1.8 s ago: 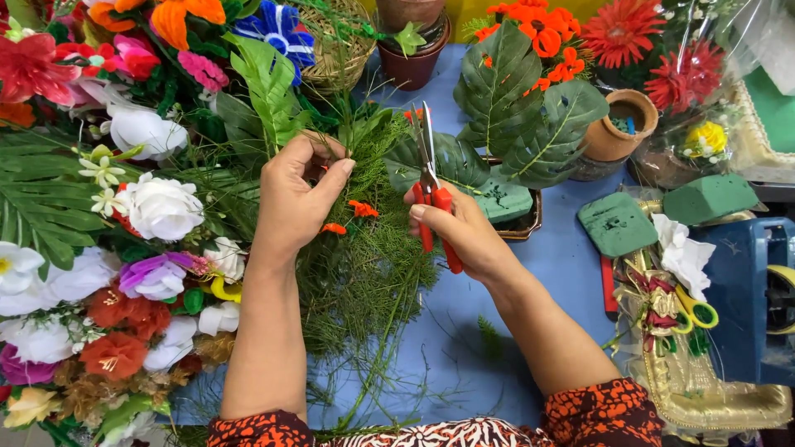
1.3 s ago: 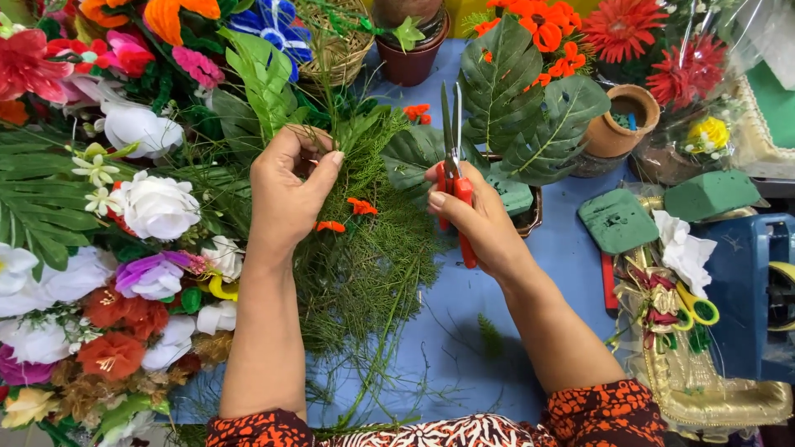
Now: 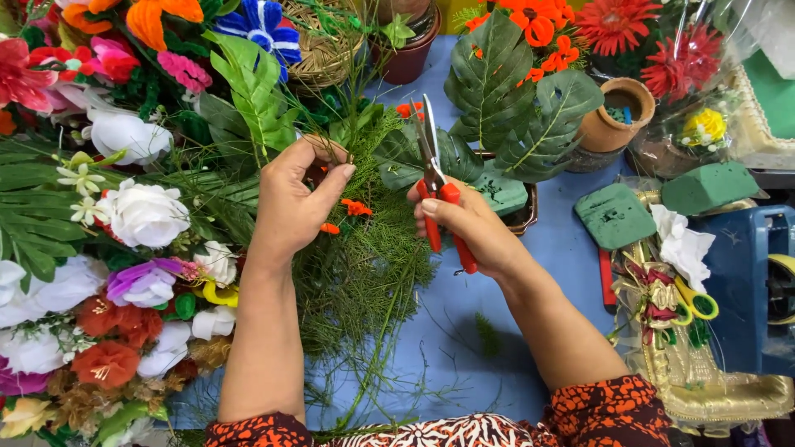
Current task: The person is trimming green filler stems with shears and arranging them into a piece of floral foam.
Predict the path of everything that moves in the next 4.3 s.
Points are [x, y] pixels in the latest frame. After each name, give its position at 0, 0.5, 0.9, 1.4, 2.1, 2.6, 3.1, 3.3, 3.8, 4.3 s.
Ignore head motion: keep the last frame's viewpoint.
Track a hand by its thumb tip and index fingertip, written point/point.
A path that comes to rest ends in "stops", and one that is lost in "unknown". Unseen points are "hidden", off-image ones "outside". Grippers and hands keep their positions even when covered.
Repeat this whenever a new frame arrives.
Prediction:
red-handled shears: [436, 184] [432, 187] [430, 189] [433, 185] [436, 188] [440, 181] [449, 175] [419, 195] [437, 150] [466, 140]
bunch of thin green filler stems: [340, 114] [336, 111] [333, 112] [321, 108] [313, 101] [318, 105] [330, 117] [331, 115] [339, 116] [370, 128]
left hand: [352, 165]/[348, 160] [343, 160]/[340, 156] [340, 161]/[336, 156] [331, 158]/[326, 151] [322, 152]/[317, 147] [329, 158]/[323, 151] [342, 174]/[341, 167] [343, 170]/[342, 165] [345, 174]/[341, 168] [356, 191]/[357, 185]
right hand: [423, 205]/[408, 199] [414, 209]/[409, 201] [412, 208]/[413, 208] [421, 205]/[405, 201] [420, 211]/[416, 202] [423, 200]/[422, 198] [430, 197]/[420, 179] [415, 220]/[390, 212] [443, 156]/[402, 170] [444, 163]/[440, 145]

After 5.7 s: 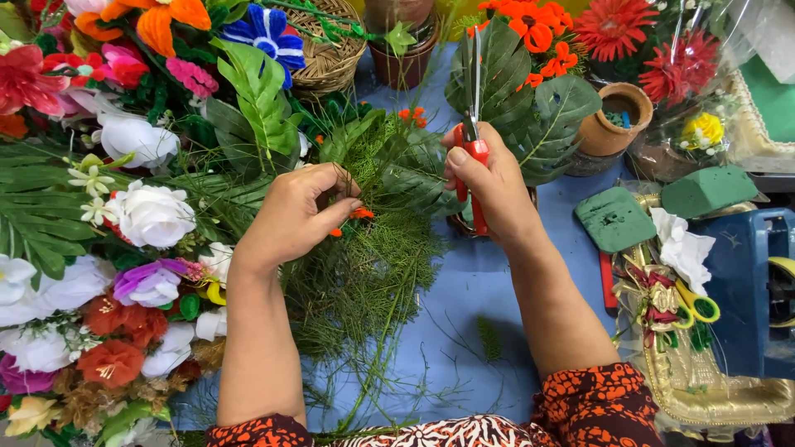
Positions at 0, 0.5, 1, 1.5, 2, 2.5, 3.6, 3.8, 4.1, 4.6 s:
red-handled shears: [472, 137] [460, 133] [458, 131] [469, 126] [508, 110] [509, 121] [512, 124] [507, 125] [490, 130] [429, 158]
bunch of thin green filler stems: [379, 139] [368, 145] [364, 146] [370, 148] [335, 118] [319, 106] [294, 99] [294, 98] [292, 96] [305, 102]
left hand: [354, 203]/[354, 201] [344, 209]/[336, 209] [331, 208]/[323, 211] [333, 217]/[325, 219] [324, 186]/[325, 185] [332, 167]/[336, 164] [340, 164]/[337, 161] [336, 160]/[329, 159] [329, 151]/[320, 153] [337, 155]/[327, 157]
right hand: [451, 149]/[445, 142] [438, 147]/[436, 143] [444, 146]/[434, 141] [453, 141]/[439, 141] [498, 127]/[464, 119] [497, 147]/[467, 122] [495, 152]/[473, 120] [489, 154]/[468, 124] [471, 155]/[458, 131] [414, 175]/[411, 164]

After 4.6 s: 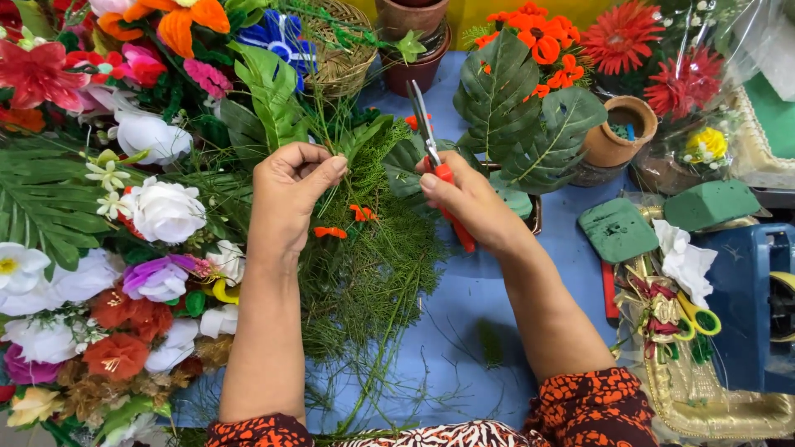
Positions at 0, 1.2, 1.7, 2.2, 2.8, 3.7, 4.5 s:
red-handled shears: [436, 164] [430, 155] [424, 175] [437, 163] [440, 154] [466, 141] [465, 139]
bunch of thin green filler stems: [317, 106] [339, 120] [313, 114] [341, 122] [355, 128] [374, 134] [374, 133]
left hand: [346, 159]/[336, 159] [354, 179]/[345, 177] [335, 174]/[324, 173] [350, 186]/[341, 183] [354, 192]/[348, 185] [359, 207]/[355, 203] [360, 209]/[355, 203]
right hand: [421, 179]/[418, 169] [414, 174]/[418, 174] [410, 191]/[411, 172] [421, 182]/[421, 159] [420, 174]/[421, 163] [446, 156]/[448, 138] [445, 152]/[445, 141]

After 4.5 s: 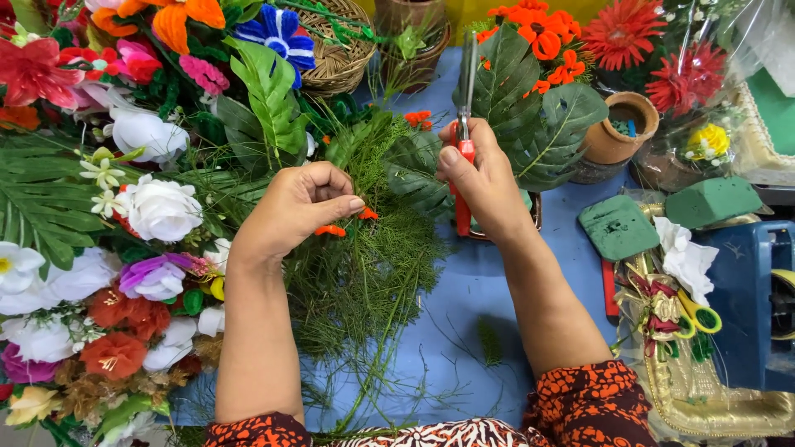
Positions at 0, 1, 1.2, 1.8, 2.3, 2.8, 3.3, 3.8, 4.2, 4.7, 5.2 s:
red-handled shears: [465, 137] [475, 132] [474, 132] [468, 137] [468, 135] [484, 131] [487, 127] [495, 125] [500, 122] [524, 111] [501, 151]
bunch of thin green filler stems: [373, 130] [374, 131] [374, 130] [374, 132] [374, 132] [389, 137] [391, 140] [391, 138] [392, 142] [380, 137] [251, 94]
left hand: [358, 207]/[354, 201] [355, 207]/[352, 201] [353, 208]/[350, 201] [354, 209]/[349, 203] [353, 209]/[348, 203] [357, 220]/[357, 216] [355, 223]/[356, 219] [353, 219]/[353, 216] [350, 221]/[350, 218] [349, 215]/[349, 211] [304, 152]/[310, 148]
right hand: [445, 149]/[445, 138] [455, 143]/[452, 138] [457, 151]/[451, 139] [447, 156]/[445, 141] [450, 151]/[445, 144] [470, 153]/[454, 129] [473, 147]/[458, 131] [478, 148]/[466, 121] [485, 143]/[471, 125] [506, 127]/[487, 120] [474, 186]/[464, 137]

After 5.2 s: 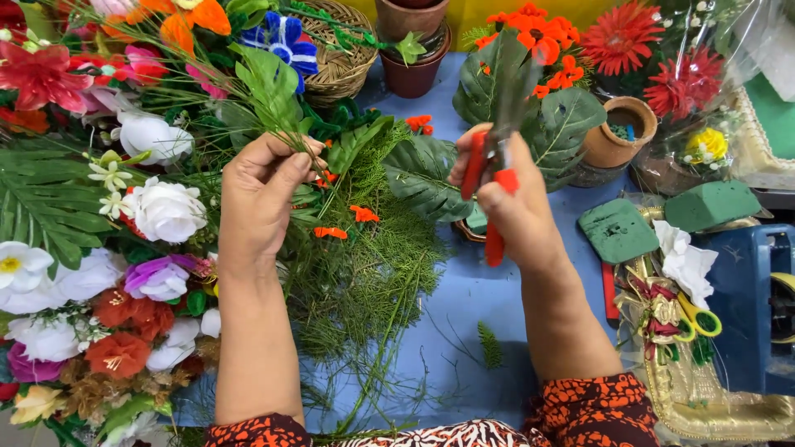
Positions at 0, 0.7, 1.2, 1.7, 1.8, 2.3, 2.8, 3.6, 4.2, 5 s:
red-handled shears: [499, 155] [432, 200] [416, 212] [408, 222] [409, 222] [435, 275] [491, 300] [539, 289] stops
bunch of thin green filler stems: [255, 99] [284, 108] [247, 107] [264, 109] [268, 109] [317, 116] [448, 100] [516, 103] [522, 113] [522, 118]
brown dish with floral foam and monstera leaves: [487, 211] [487, 211] [487, 211] [487, 211] [487, 211] [487, 211] [487, 211] [487, 211] [504, 209] [508, 208]
left hand: [306, 156]/[312, 152] [331, 160]/[333, 157] [305, 144]/[306, 137] [320, 149]/[323, 141] [325, 151]/[327, 144] [366, 169]/[376, 162] [469, 162]/[473, 154] [507, 155]/[510, 152] [505, 149]/[512, 145] [497, 144]/[502, 143]
right hand: [473, 189]/[463, 141] [418, 228]/[417, 176] [417, 251]/[434, 207] [414, 260]/[429, 218] [413, 258]/[430, 216] [444, 308]/[462, 271] [497, 332]/[497, 274] [529, 261]/[546, 239] [522, 212]/[535, 216] [493, 246]/[535, 221]

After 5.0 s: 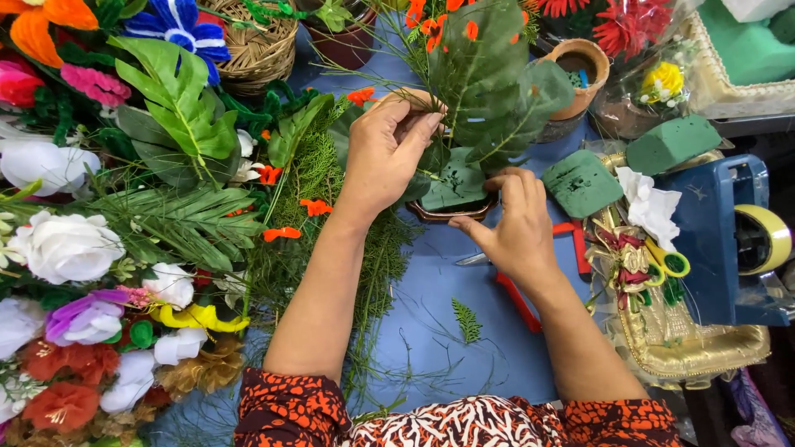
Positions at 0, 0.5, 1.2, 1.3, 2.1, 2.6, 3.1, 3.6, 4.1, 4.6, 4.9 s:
bunch of thin green filler stems: [456, 81] [461, 90] [456, 93] [457, 92] [506, 145] [527, 150] [528, 153] [523, 146] [520, 147] [509, 127] [483, 101]
left hand: [433, 113]/[440, 111] [442, 117]/[449, 116] [441, 118]/[450, 116] [441, 118]/[450, 114] [442, 193]/[457, 188] [440, 222]/[449, 217] [440, 225]/[446, 223] [439, 218]/[437, 221] [438, 217]/[439, 217] [448, 202]/[453, 203] [452, 180]/[456, 177]
right hand: [453, 221]/[491, 189] [469, 206]/[484, 183] [453, 204]/[463, 195] [454, 204]/[462, 194] [516, 181]/[505, 174] [491, 82]/[500, 70] [478, 76]/[462, 61] [473, 80]/[462, 57] [472, 42]/[478, 27] [685, 12]/[687, 11] [512, 142]/[509, 144]

